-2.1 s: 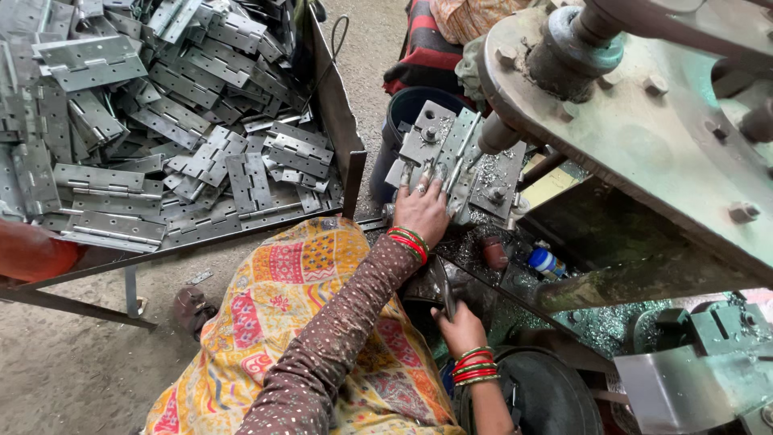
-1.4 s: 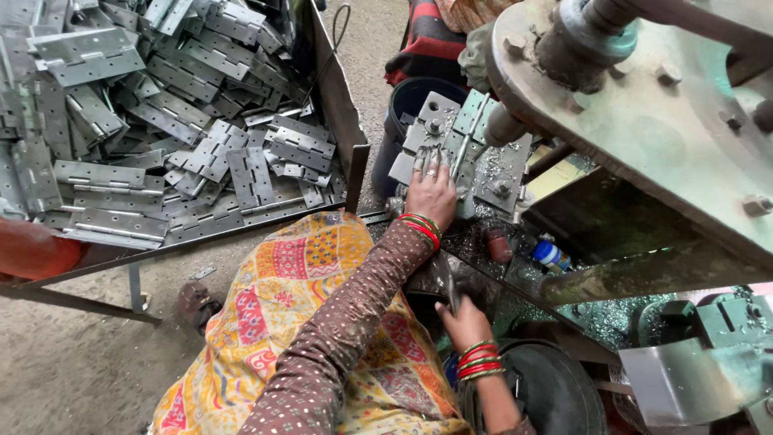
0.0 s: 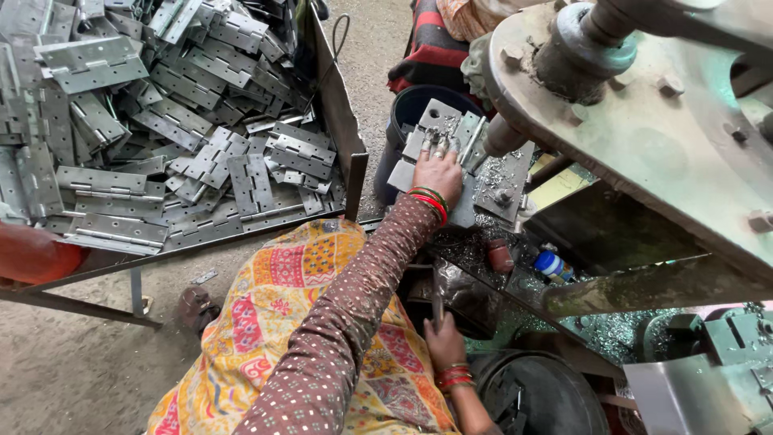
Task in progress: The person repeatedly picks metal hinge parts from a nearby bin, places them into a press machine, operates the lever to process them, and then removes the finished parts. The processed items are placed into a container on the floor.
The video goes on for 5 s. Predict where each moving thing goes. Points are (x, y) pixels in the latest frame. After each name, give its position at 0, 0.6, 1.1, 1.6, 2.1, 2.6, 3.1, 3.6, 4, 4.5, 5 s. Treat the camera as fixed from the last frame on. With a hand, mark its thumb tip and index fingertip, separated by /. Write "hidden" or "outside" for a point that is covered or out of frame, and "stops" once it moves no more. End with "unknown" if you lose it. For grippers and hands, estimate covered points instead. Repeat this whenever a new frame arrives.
metal machine lever: (437, 302) (445, 298) (447, 295) (445, 297) (431, 304) (438, 300) (449, 295) (435, 302) (431, 299) (458, 286) (469, 287)
steel hinge: (465, 145) (448, 200) (470, 163) (440, 192) (449, 186) (454, 172) (459, 169) (456, 157) (464, 143) (472, 140) (472, 140)
steel hinge: (250, 185) (250, 185) (250, 185) (250, 185) (250, 185) (250, 185) (250, 185) (250, 185) (250, 185) (250, 185) (250, 161)
left hand: (453, 176)/(449, 174) (437, 235)/(438, 222) (487, 193)/(475, 190) (452, 215)/(430, 189) (444, 204)/(441, 190) (453, 186)/(447, 176) (445, 199)/(443, 196) (447, 193)/(446, 186) (451, 175)/(446, 170) (316, 185)/(310, 169) (244, 179)/(227, 174)
right hand: (427, 317)/(439, 319) (434, 315)/(453, 322) (437, 316)/(454, 320) (435, 316)/(454, 320) (422, 315)/(435, 316) (430, 314)/(445, 316) (435, 320)/(455, 325) (423, 320)/(438, 317) (421, 315)/(437, 314) (445, 313)/(459, 317) (455, 311)/(466, 318)

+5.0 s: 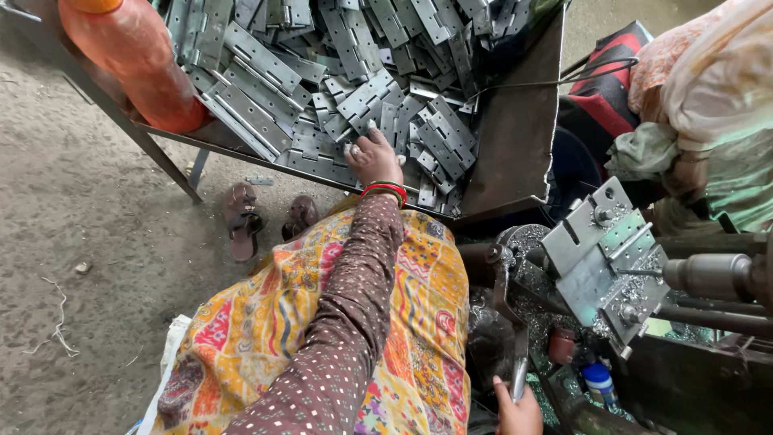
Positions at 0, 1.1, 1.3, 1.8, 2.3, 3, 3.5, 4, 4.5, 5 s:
metal machine lever: (521, 365) (510, 367) (511, 372) (498, 363) (490, 363) (510, 359) (479, 357) (474, 360) (488, 363) (500, 365)
steel hinge: (394, 126) (586, 274) (595, 292) (587, 284) (582, 283) (594, 265) (597, 266) (608, 258) (622, 246) (618, 251)
left hand: (380, 141)/(369, 127) (560, 309)/(588, 299) (576, 337)/(608, 322) (574, 309)/(574, 291) (571, 302)/(572, 290) (573, 291)/(569, 280) (576, 293)/(569, 281) (582, 282)/(578, 274) (596, 271)/(588, 263) (585, 281)/(576, 273)
right hand: (496, 379)/(501, 390) (492, 379)/(498, 390) (492, 383)/(495, 392) (479, 383)/(485, 391) (472, 378)/(485, 390) (490, 379)/(503, 391) (462, 365)/(472, 372) (456, 366)/(464, 372) (471, 373)/(480, 382) (479, 381)/(487, 397)

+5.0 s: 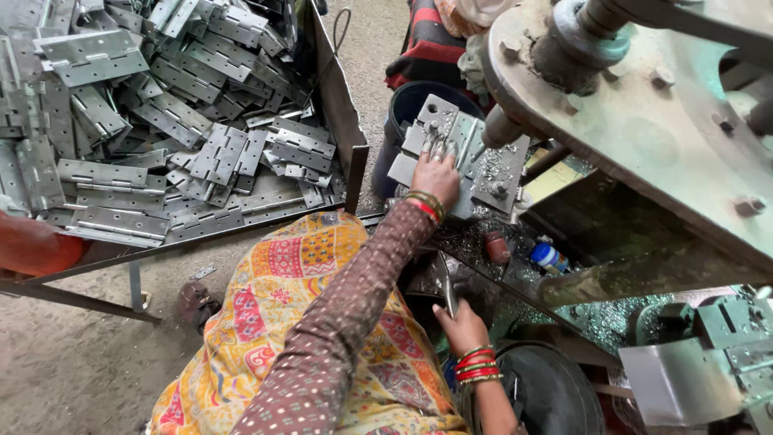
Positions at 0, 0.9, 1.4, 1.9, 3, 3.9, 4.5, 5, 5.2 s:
metal machine lever: (447, 288) (445, 288) (443, 288) (432, 292) (436, 298) (436, 294) (436, 292) (451, 281) (455, 282)
steel hinge: (463, 143) (439, 171) (450, 181) (449, 176) (460, 157) (464, 142) (465, 132) (472, 133) (472, 133)
left hand: (450, 180)/(444, 179) (451, 185)/(439, 163) (452, 200)/(446, 185) (449, 201)/(438, 191) (450, 182)/(450, 170) (455, 182)/(451, 178) (456, 172)/(451, 168) (305, 157)/(288, 140) (306, 141)/(267, 120)
right hand: (436, 310)/(453, 320) (435, 306)/(451, 312) (437, 308)/(450, 313) (423, 308)/(436, 305) (425, 309)/(438, 313) (428, 309)/(442, 312) (425, 305)/(439, 304) (439, 304)/(451, 314) (442, 304)/(452, 313)

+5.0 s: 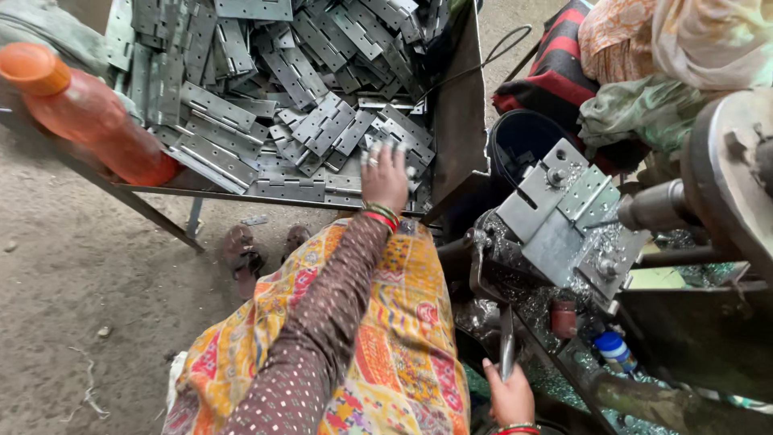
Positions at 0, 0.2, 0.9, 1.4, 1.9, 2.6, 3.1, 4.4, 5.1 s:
metal machine lever: (506, 342) (509, 343) (515, 341) (508, 342) (506, 343) (505, 345) (500, 348) (485, 348) (484, 345)
steel hinge: (402, 140) (409, 142) (400, 148) (410, 163) (467, 175) (516, 206) (559, 258) (571, 235) (581, 222)
left hand: (409, 162)/(399, 140) (412, 143)/(383, 110) (414, 163)/(400, 149) (395, 169)/(385, 150) (476, 205)/(481, 198) (513, 247)/(506, 247) (534, 287)/(548, 269) (549, 255)/(545, 245) (552, 249)/(549, 241)
right hand: (486, 361)/(494, 375) (488, 360)/(494, 374) (494, 360)/(501, 371) (488, 359)/(493, 373) (486, 366)/(495, 379) (485, 365)/(494, 377) (482, 364)/(496, 373) (467, 355)/(478, 363) (465, 356)/(476, 363)

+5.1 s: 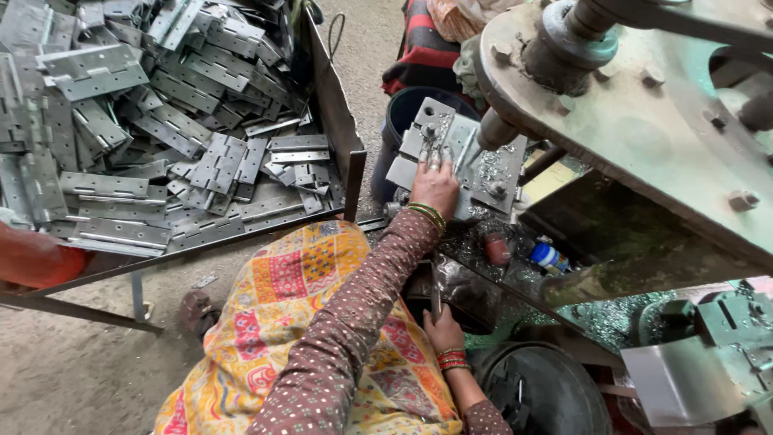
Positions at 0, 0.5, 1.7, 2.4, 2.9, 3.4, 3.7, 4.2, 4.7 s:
steel hinge: (459, 157) (465, 140) (445, 168) (452, 180) (454, 177) (451, 168) (462, 151) (462, 147) (465, 137)
left hand: (444, 189)/(441, 183) (452, 166)/(447, 164) (460, 183)/(452, 175) (449, 200)/(443, 189) (441, 199)/(439, 193) (449, 193)/(443, 184) (455, 180)/(452, 177) (447, 181)/(446, 179) (451, 186)/(445, 185)
right hand: (423, 313)/(436, 316) (427, 313)/(440, 316) (436, 308)/(453, 313) (435, 311)/(450, 316) (437, 315)/(456, 315) (427, 310)/(441, 310) (436, 307)/(452, 316) (438, 312)/(455, 321) (425, 310)/(440, 305)

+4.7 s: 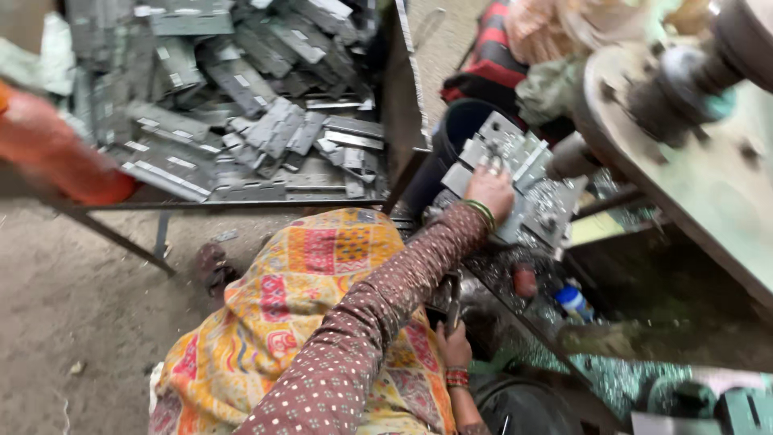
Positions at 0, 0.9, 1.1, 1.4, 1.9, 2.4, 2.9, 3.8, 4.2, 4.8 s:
metal machine lever: (453, 308) (484, 302) (480, 297) (476, 298) (473, 301) (479, 306) (463, 313) stops
steel hinge: (354, 134) (360, 136) (358, 143) (357, 148) (489, 185) (501, 217) (507, 204) (503, 204) (508, 190) (517, 179)
left hand: (499, 205)/(492, 202) (366, 170)/(363, 141) (365, 163)/(365, 148) (358, 169)/(354, 157) (482, 223)/(492, 189) (495, 241)/(484, 217) (491, 224)/(490, 210) (490, 219)/(485, 213) (493, 211)/(487, 205) (501, 203)/(496, 198)
right hand: (438, 321)/(454, 320) (466, 321)/(472, 333) (465, 317)/(473, 329) (460, 315)/(468, 327) (459, 320)/(472, 334) (463, 321)/(480, 329) (443, 328)/(454, 334) (448, 324)/(461, 328) (441, 323)/(452, 328) (444, 326)/(455, 334)

